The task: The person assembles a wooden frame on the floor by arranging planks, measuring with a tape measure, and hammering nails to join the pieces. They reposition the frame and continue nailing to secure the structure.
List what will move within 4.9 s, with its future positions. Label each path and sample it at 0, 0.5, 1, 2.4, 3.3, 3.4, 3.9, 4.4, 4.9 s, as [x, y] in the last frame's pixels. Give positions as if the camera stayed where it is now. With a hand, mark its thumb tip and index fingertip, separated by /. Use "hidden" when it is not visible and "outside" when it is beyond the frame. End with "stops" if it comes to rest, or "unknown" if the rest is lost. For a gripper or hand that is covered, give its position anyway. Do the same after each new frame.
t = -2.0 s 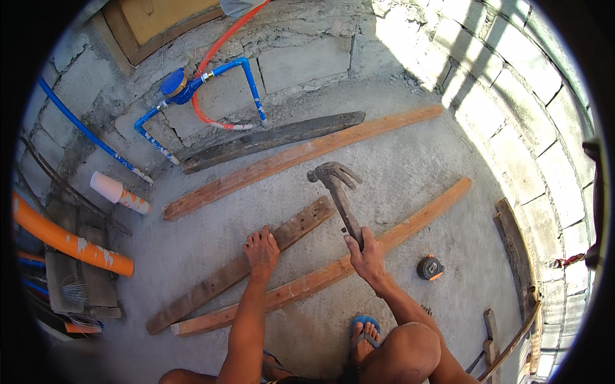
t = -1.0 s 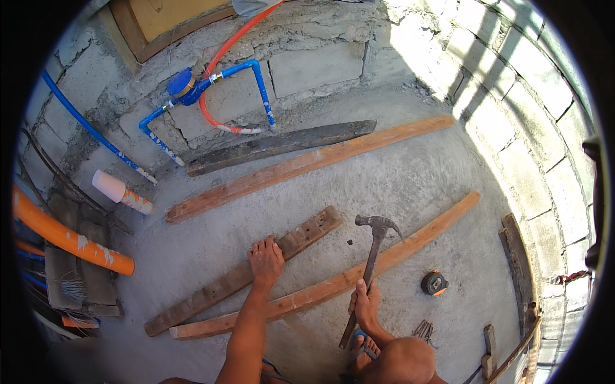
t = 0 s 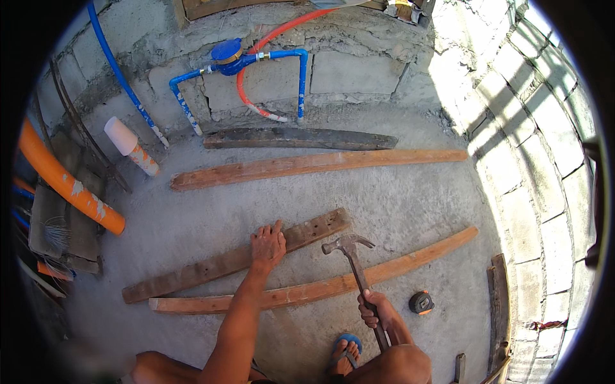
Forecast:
claw hammer: [359, 276] [396, 260] [357, 237] [519, 257] [464, 221] [436, 220] [518, 244] [415, 271] [393, 326]
brown plank with nail holes: [236, 260] [236, 259] [234, 258] [234, 260] [234, 261] [234, 261] [234, 257] [230, 258] [213, 235]
left hand: [281, 234]/[277, 220] [286, 236]/[276, 221] [291, 252]/[283, 225] [292, 254]/[284, 226] [289, 256]/[281, 229] [288, 257]/[281, 229] [289, 254]/[280, 225] [281, 256]/[269, 225] [237, 235]/[225, 186]
right hand: [361, 282]/[360, 297] [391, 284]/[390, 294] [361, 264]/[370, 265] [440, 260]/[434, 259] [403, 246]/[405, 248] [398, 247]/[401, 250] [458, 251]/[446, 250] [397, 299]/[403, 304] [402, 343]/[409, 339]

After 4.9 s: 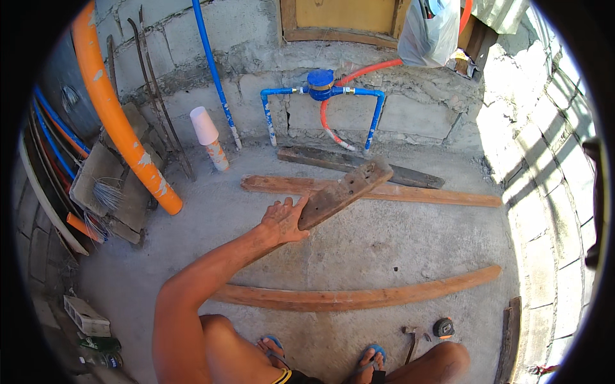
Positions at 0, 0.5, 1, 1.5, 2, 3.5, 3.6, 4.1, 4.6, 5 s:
claw hammer: [413, 346] [413, 346] [413, 346] [413, 346] [413, 346] [413, 346] [413, 346] [413, 346] [410, 313] [405, 282]
brown plank with nail holes: [283, 233] [270, 243] [257, 246] [248, 271] [267, 311] [265, 311] [266, 308] [251, 301] [272, 324] [265, 320]
long reddish plank: [377, 192] [377, 192] [377, 192] [359, 194] [317, 231] stops
left hand: [306, 238]/[303, 194] [295, 233]/[274, 207] [268, 269]/[242, 240] [256, 292]/[235, 267] [277, 334]/[251, 320] [280, 361]/[248, 347] [281, 360]/[247, 346] [245, 353]/[235, 350] [286, 373]/[255, 352] [281, 370]/[249, 346]
right hand: [418, 365]/[425, 362] [418, 278]/[423, 267] [462, 245]/[463, 229] [397, 206]/[394, 190] [351, 245]/[348, 227] [412, 282]/[416, 269] [429, 332]/[431, 326] [409, 373]/[422, 364] [401, 330]/[407, 319] [401, 310]/[400, 300]

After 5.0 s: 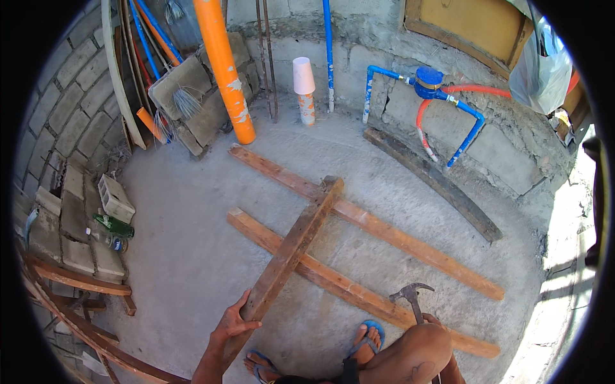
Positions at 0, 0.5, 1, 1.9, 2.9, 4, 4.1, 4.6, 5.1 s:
claw hammer: [417, 310] [418, 308] [405, 285] [404, 235] [355, 190] [510, 96] [386, 180] [561, 135] [427, 285]
right hand: [397, 334]/[402, 324] [409, 330]/[411, 319] [405, 305]/[409, 286] [401, 245]/[414, 216] [358, 208]/[373, 189] [576, 99]/[570, 93] [392, 174]/[419, 154] [466, 126]/[474, 118] [411, 299]/[420, 302]

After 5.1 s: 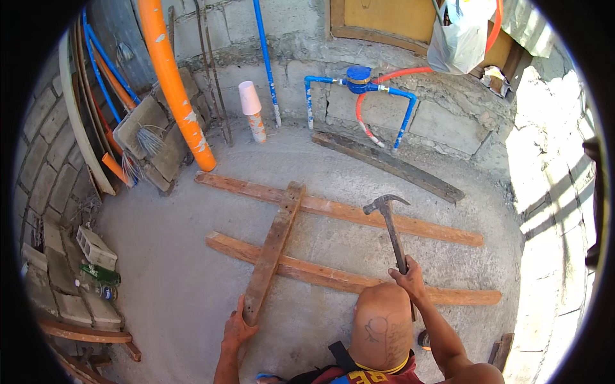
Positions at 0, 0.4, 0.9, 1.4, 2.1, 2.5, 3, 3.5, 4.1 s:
claw hammer: [395, 242] [440, 267] [455, 260] stops
brown plank with nail holes: [262, 275] [260, 275] [259, 294] [262, 303] [262, 297] [253, 300] [260, 292] [256, 305] [276, 240]
long reddish plank: [348, 281] [348, 281] [348, 281] [341, 268] [298, 313] [303, 315] [312, 318] [303, 307] [311, 318]
left hand: [257, 328]/[239, 294] [257, 327]/[237, 296] [195, 323]/[184, 326] outside/[221, 375] outside/[224, 372] outside/[225, 376] outside/[226, 371] outside/[234, 377] [211, 361]/[200, 340]
right hand: [392, 269]/[401, 269] [430, 277]/[435, 277] [472, 262]/[478, 245] [407, 299]/[400, 278] [363, 335]/[370, 305] [375, 347]/[373, 327] [392, 342]/[385, 322] [387, 337]/[384, 317] [413, 340]/[426, 324]

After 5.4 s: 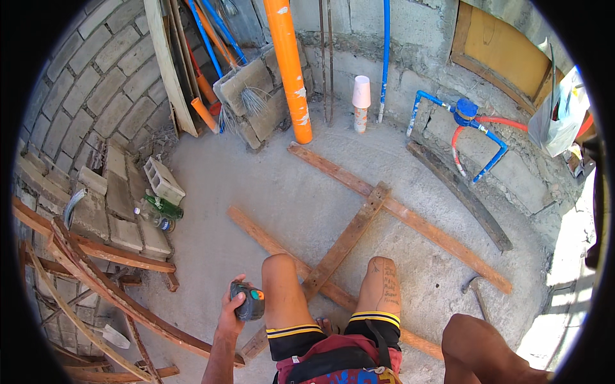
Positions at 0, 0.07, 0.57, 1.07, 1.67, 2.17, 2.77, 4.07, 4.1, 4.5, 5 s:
black, teal and orange tape measure: [248, 301] [232, 309] [272, 313] [347, 249] [344, 250] [352, 259] [363, 260] stops
yellow pencil: hidden hidden hidden hidden hidden hidden hidden hidden hidden [484, 373] [401, 296]
left hand: [242, 294]/[242, 275] [221, 301]/[228, 288] [267, 300]/[270, 295] [348, 238]/[347, 228] [350, 239]/[351, 232] [363, 259]/[359, 245] outside outside outside [417, 373]/[428, 374] [350, 259]/[345, 234]

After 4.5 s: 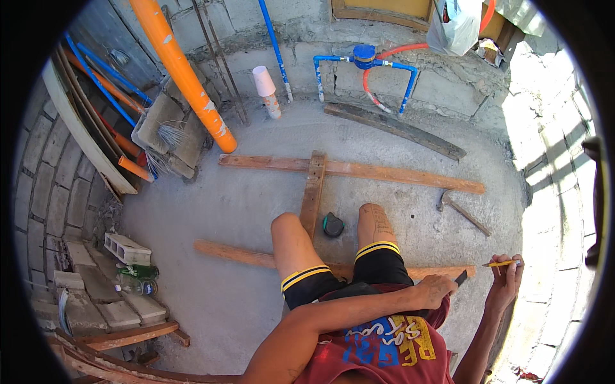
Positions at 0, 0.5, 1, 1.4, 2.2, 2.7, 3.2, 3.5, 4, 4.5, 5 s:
brown plank with nail holes: [307, 223] [307, 223] [307, 223] [307, 223] [307, 223] [307, 223] [307, 223] [307, 223] [307, 223] [306, 237] [304, 237]
black, teal and orange tape measure: [332, 226] [332, 226] [331, 229] [338, 213] [353, 161] [359, 149] [310, 218] [329, 248] [224, 273] [186, 194] [216, 170]
yellow pencil: [500, 264] [382, 240] [347, 238] hidden hidden hidden hidden hidden hidden hidden hidden
left hand: [438, 297]/[448, 293] [319, 231]/[303, 211] [325, 247]/[317, 232] [333, 199]/[332, 200] [216, 156]/[216, 156] [240, 184]/[239, 180] [300, 195]/[322, 196] [329, 213]/[341, 217] [242, 249]/[243, 249] [201, 182]/[199, 189] [230, 160]/[227, 165]
right hand: [515, 260]/[514, 253] [371, 245]/[377, 242] [324, 250]/[337, 224] [338, 236]/[341, 202] [377, 186]/[364, 170] [394, 181]/[373, 157] [306, 247]/[317, 202] [344, 217]/[339, 194] [319, 184]/[316, 177] [309, 216]/[317, 197] [308, 214]/[317, 199]

